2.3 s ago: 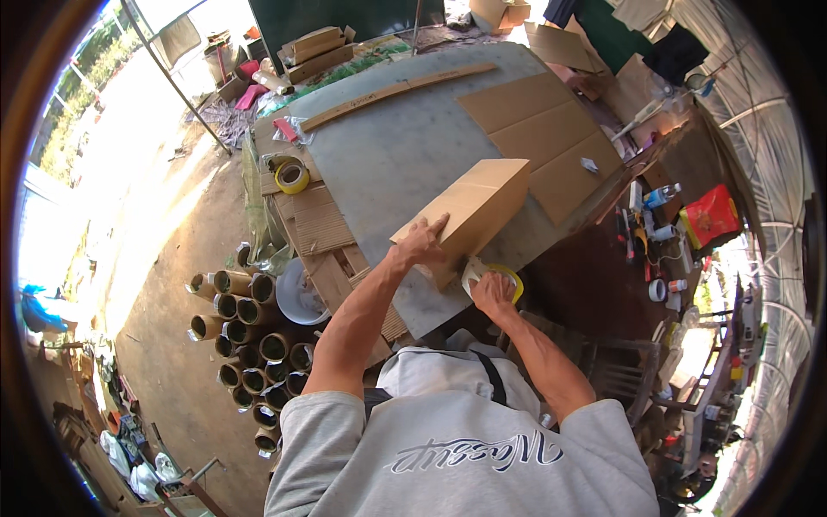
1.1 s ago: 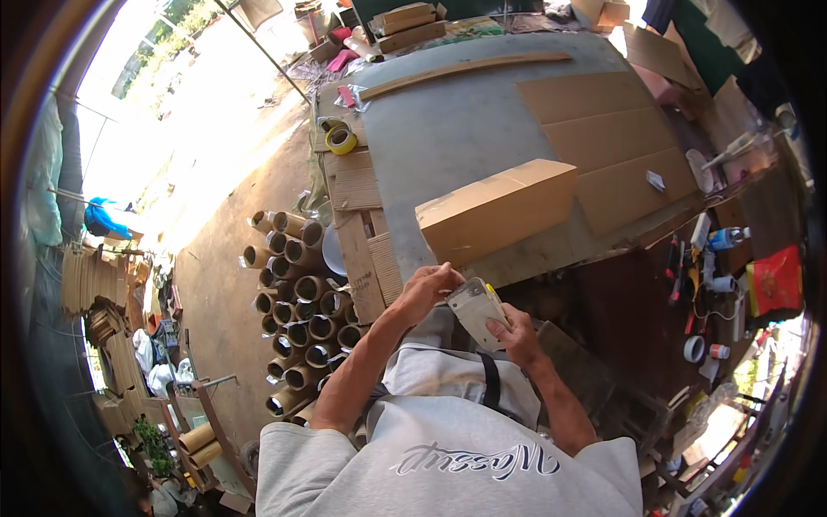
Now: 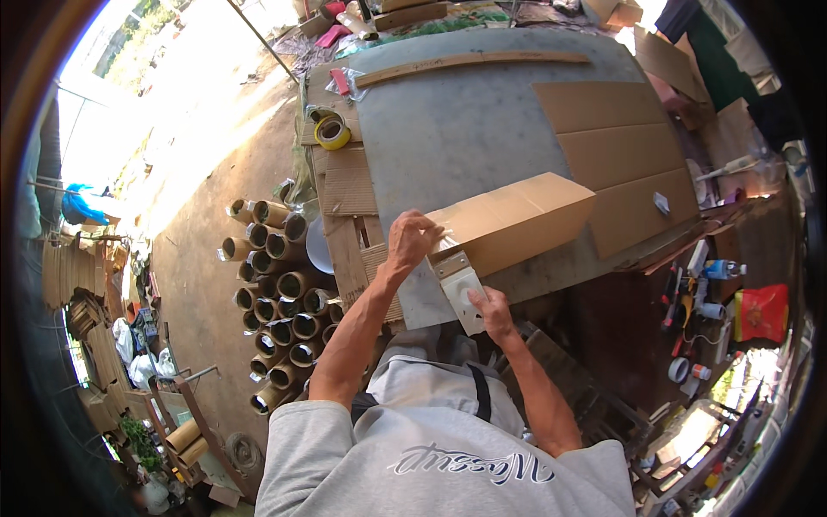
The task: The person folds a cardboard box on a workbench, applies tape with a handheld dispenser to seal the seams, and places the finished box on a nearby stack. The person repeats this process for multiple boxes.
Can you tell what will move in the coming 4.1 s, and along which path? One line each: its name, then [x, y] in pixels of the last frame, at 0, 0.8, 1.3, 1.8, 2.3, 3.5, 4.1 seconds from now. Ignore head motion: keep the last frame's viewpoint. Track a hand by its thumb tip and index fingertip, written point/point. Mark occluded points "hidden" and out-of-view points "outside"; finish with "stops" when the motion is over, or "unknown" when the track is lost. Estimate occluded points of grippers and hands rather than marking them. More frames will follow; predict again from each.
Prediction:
triangular cardboard box: [509, 225] [519, 229] [515, 228] [504, 203] [506, 223] [491, 204] [524, 240]
tape dispenser with yellow roll: [463, 292] [456, 295] [468, 342] [458, 304] [448, 295] [459, 304] [460, 312]
left hand: [440, 230]/[434, 227] [481, 241]/[471, 215] [480, 225]/[468, 208] [461, 175]/[449, 187] [457, 194]/[444, 205] [448, 178]/[438, 187] [487, 258]/[476, 228]
right hand: [470, 290]/[466, 297] [461, 291]/[456, 296] [474, 345]/[473, 343] [467, 306]/[465, 305] [455, 307]/[454, 302] [467, 312]/[466, 307] [468, 318]/[467, 310]

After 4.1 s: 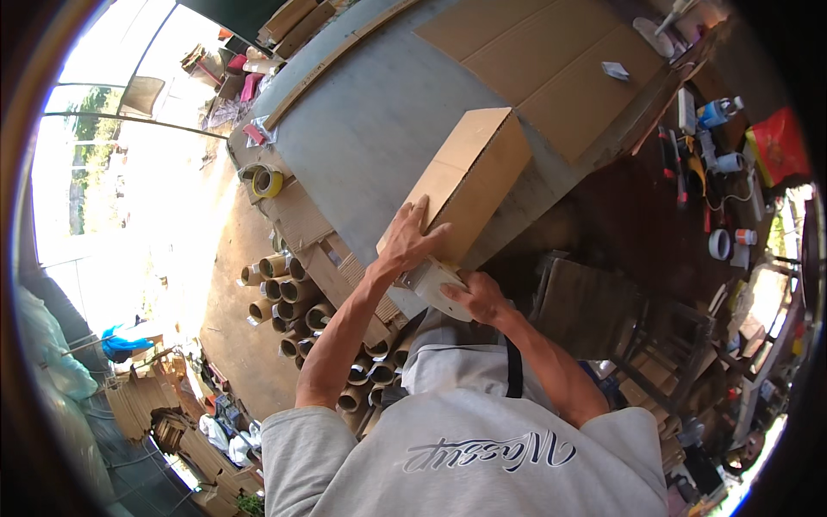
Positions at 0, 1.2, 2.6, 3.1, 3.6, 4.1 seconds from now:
triangular cardboard box: [465, 187] [424, 176] [415, 175] [394, 153] [403, 160] [402, 166]
tape dispenser with yellow roll: [438, 287] [457, 292] [451, 294] [388, 250] [436, 264] [462, 268]
left hand: [439, 223]/[419, 199] [378, 174]/[381, 178] [371, 167]/[375, 177] [356, 167]/[358, 160] [399, 235]/[386, 192] [403, 233]/[406, 209]
right hand: [444, 291]/[448, 280] [461, 293]/[468, 289] [457, 293]/[459, 295] [393, 253]/[399, 250] [437, 267]/[443, 261] [424, 269]/[444, 269]

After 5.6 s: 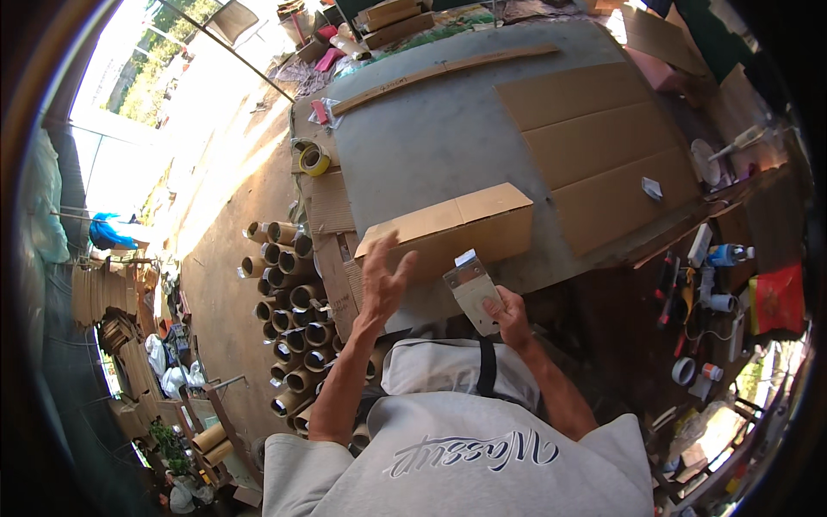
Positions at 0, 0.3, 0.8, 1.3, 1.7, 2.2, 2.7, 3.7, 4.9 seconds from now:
triangular cardboard box: [447, 234] [447, 234] [447, 234] [448, 232] [444, 232] [444, 226] [440, 215] [466, 243] [461, 242]
tape dispenser with yellow roll: [474, 295] [470, 295] [461, 288] [459, 278] [457, 275] [448, 252] [473, 304] [481, 289] [469, 277]
left hand: [413, 256]/[391, 235] [453, 258]/[454, 266] [434, 214]/[432, 213] [439, 224]/[437, 216] [448, 234]/[451, 214] [406, 218]/[406, 210] [393, 190]/[397, 194] [450, 259]/[437, 246] [439, 217]/[435, 226]
right hand: [483, 301]/[480, 302] [478, 300]/[478, 301] [468, 289]/[466, 295] [465, 276]/[461, 284] [461, 276]/[457, 282] [455, 249]/[458, 262] [479, 301]/[476, 308] [486, 289]/[489, 303] [476, 277]/[472, 287]

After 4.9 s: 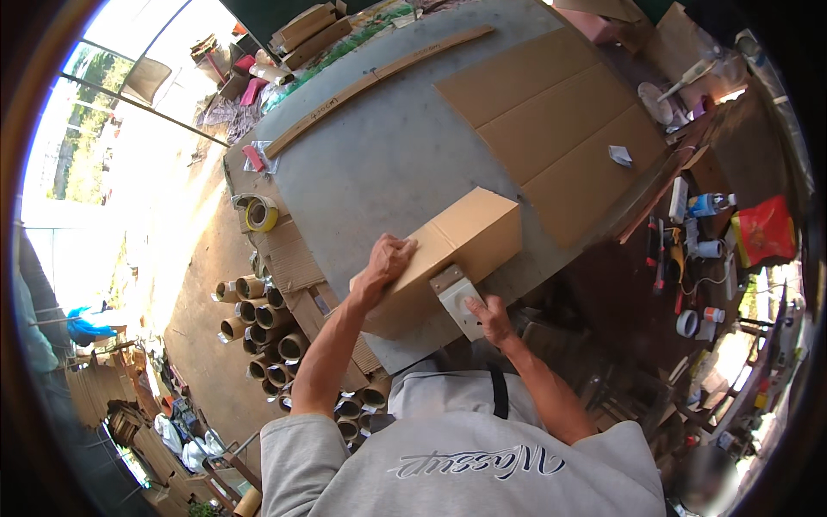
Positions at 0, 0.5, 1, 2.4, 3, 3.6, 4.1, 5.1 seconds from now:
triangular cardboard box: [439, 261] [449, 271] [431, 258] [424, 251] [430, 243] [430, 245] [433, 242] [421, 257]
tape dispenser with yellow roll: [459, 300] [469, 320] [489, 340] [457, 298] [478, 317] [556, 202] stops
white shipping label: [620, 155] [620, 155] [620, 155] [620, 155] [620, 155] [620, 155] [602, 155] [426, 372]
left hand: [411, 241]/[408, 250] [414, 275]/[398, 280] [383, 233]/[369, 258] [421, 279]/[435, 250] [429, 280]/[445, 261] [416, 278]/[406, 249] [416, 276]/[407, 245] [432, 360]/[428, 346]
right hand: [467, 301]/[464, 308] [476, 322]/[476, 324] [496, 344]/[497, 348] [458, 292]/[462, 300] [470, 304]/[485, 312] [539, 214]/[551, 215] [604, 170]/[604, 166] [450, 354]/[444, 339]

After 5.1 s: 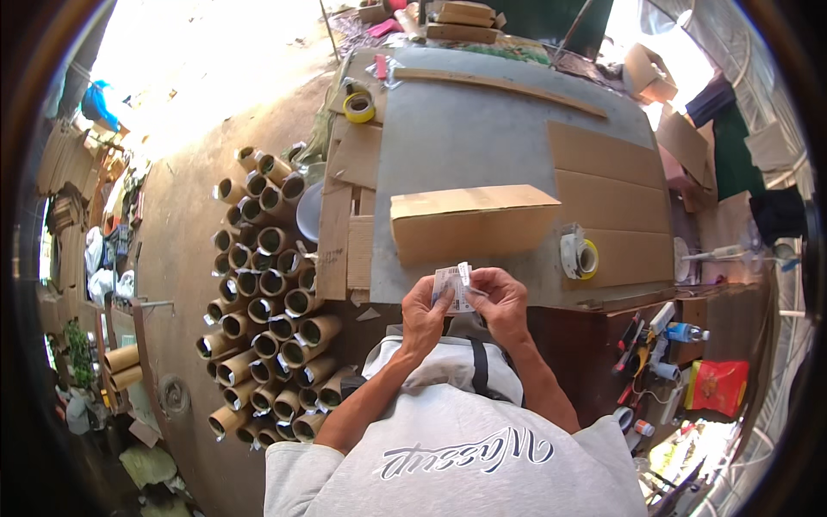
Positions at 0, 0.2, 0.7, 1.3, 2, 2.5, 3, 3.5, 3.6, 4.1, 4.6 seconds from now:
white shipping label: [452, 287] [443, 287] [466, 257] [485, 249] [456, 271] [470, 281] [472, 274] [460, 255] [459, 247] [457, 242] [457, 239]
left hand: [451, 289]/[450, 279] [432, 298]/[432, 298] [462, 294]/[465, 295] [463, 297]/[465, 297] [458, 298]/[460, 299] [426, 311]/[425, 309] [458, 293]/[461, 260] [451, 251]/[456, 261] [451, 244]/[456, 254] [449, 240]/[450, 247] [453, 244]/[452, 246]
right hand: [468, 292]/[474, 276] [475, 275]/[475, 260] [467, 246]/[463, 251] [478, 244]/[475, 247] [458, 290]/[460, 293] [502, 257]/[496, 263] [485, 261]/[481, 266] [491, 238]/[484, 252] [488, 237]/[487, 247] [456, 232]/[462, 209] [462, 224]/[455, 209]

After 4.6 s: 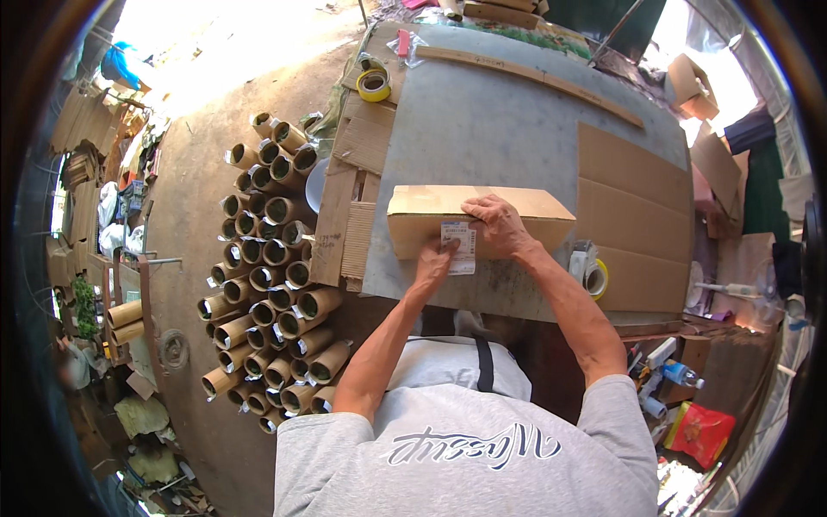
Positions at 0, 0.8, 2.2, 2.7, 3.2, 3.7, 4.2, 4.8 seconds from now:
red and black utility knife: [629, 376] [629, 376] [629, 376] [629, 376] [629, 376] [632, 365] [632, 370] [555, 272]
left hand: [458, 244]/[458, 244] [448, 255]/[449, 251] [350, 266]/[356, 273] [307, 163]/[296, 163] [486, 224]/[491, 195] [486, 228]/[499, 200] [476, 233]/[493, 207] [487, 232]/[491, 207]
right hand: [469, 226]/[464, 209] [458, 247]/[441, 238] [405, 275]/[405, 273] [472, 263]/[461, 258] [507, 267]/[503, 264] [608, 370]/[617, 369] [614, 380]/[617, 378] [526, 277]/[522, 275]

